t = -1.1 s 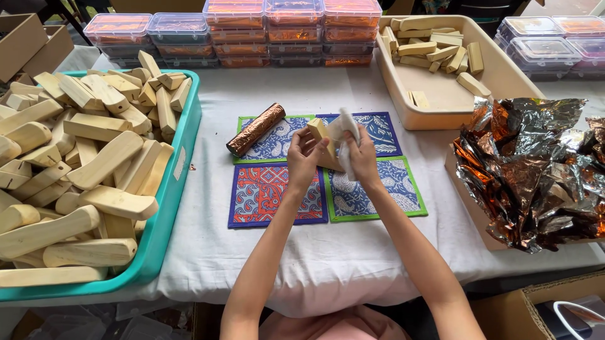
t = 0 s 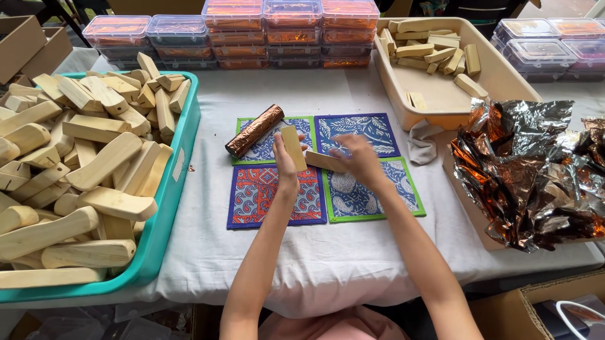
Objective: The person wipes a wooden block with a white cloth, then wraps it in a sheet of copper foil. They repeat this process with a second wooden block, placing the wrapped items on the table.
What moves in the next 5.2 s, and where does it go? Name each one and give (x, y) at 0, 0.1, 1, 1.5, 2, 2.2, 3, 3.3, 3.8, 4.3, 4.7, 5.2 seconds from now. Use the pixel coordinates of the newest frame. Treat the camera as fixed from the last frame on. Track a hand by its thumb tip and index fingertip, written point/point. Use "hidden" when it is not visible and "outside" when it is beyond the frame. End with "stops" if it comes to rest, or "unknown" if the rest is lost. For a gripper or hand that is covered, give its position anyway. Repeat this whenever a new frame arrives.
pale wooden block: (293, 148) (293, 148) (318, 146) (327, 141) (321, 157) (322, 157) (326, 157) (326, 158) (327, 160) stops
pale wooden block: (326, 161) (321, 159) (328, 146) (338, 143) (320, 151) (321, 151) (325, 151) (325, 151) (327, 153) stops
left hand: (277, 134)/(288, 136) (276, 137)/(293, 132) (319, 139)/(311, 126) (331, 147)/(323, 136) (315, 168)/(314, 147) (316, 168)/(314, 143) (307, 168)/(307, 152) (307, 168)/(306, 152) (309, 169)/(310, 151) (313, 174)/(311, 155) stops
right hand: (330, 153)/(332, 139) (317, 168)/(321, 152) (328, 144)/(326, 131) (338, 138)/(335, 129) (335, 164)/(333, 144) (338, 161)/(335, 146) (337, 162)/(333, 145) (338, 167)/(334, 144) (341, 169)/(336, 150) (344, 173)/(339, 154) stops

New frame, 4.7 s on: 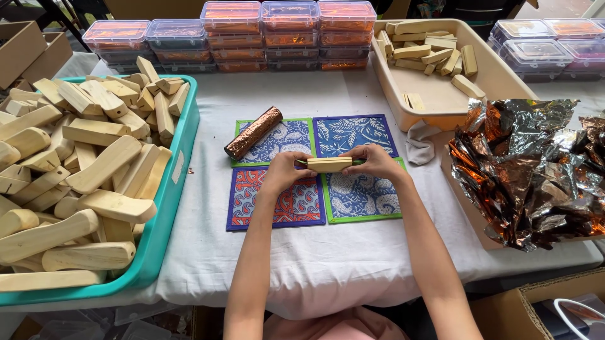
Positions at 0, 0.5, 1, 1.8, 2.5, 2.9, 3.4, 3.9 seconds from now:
left hand: (315, 176)/(314, 157) (316, 175)/(314, 159) (316, 178)/(314, 160) (322, 165)/(310, 154) stops
right hand: (344, 175)/(339, 157) (344, 175)/(339, 157) (344, 178)/(339, 158) (412, 95)/(415, 86) (513, 130)/(515, 125) (513, 129)/(522, 123) (522, 120)/(530, 120) (485, 101)/(502, 92)

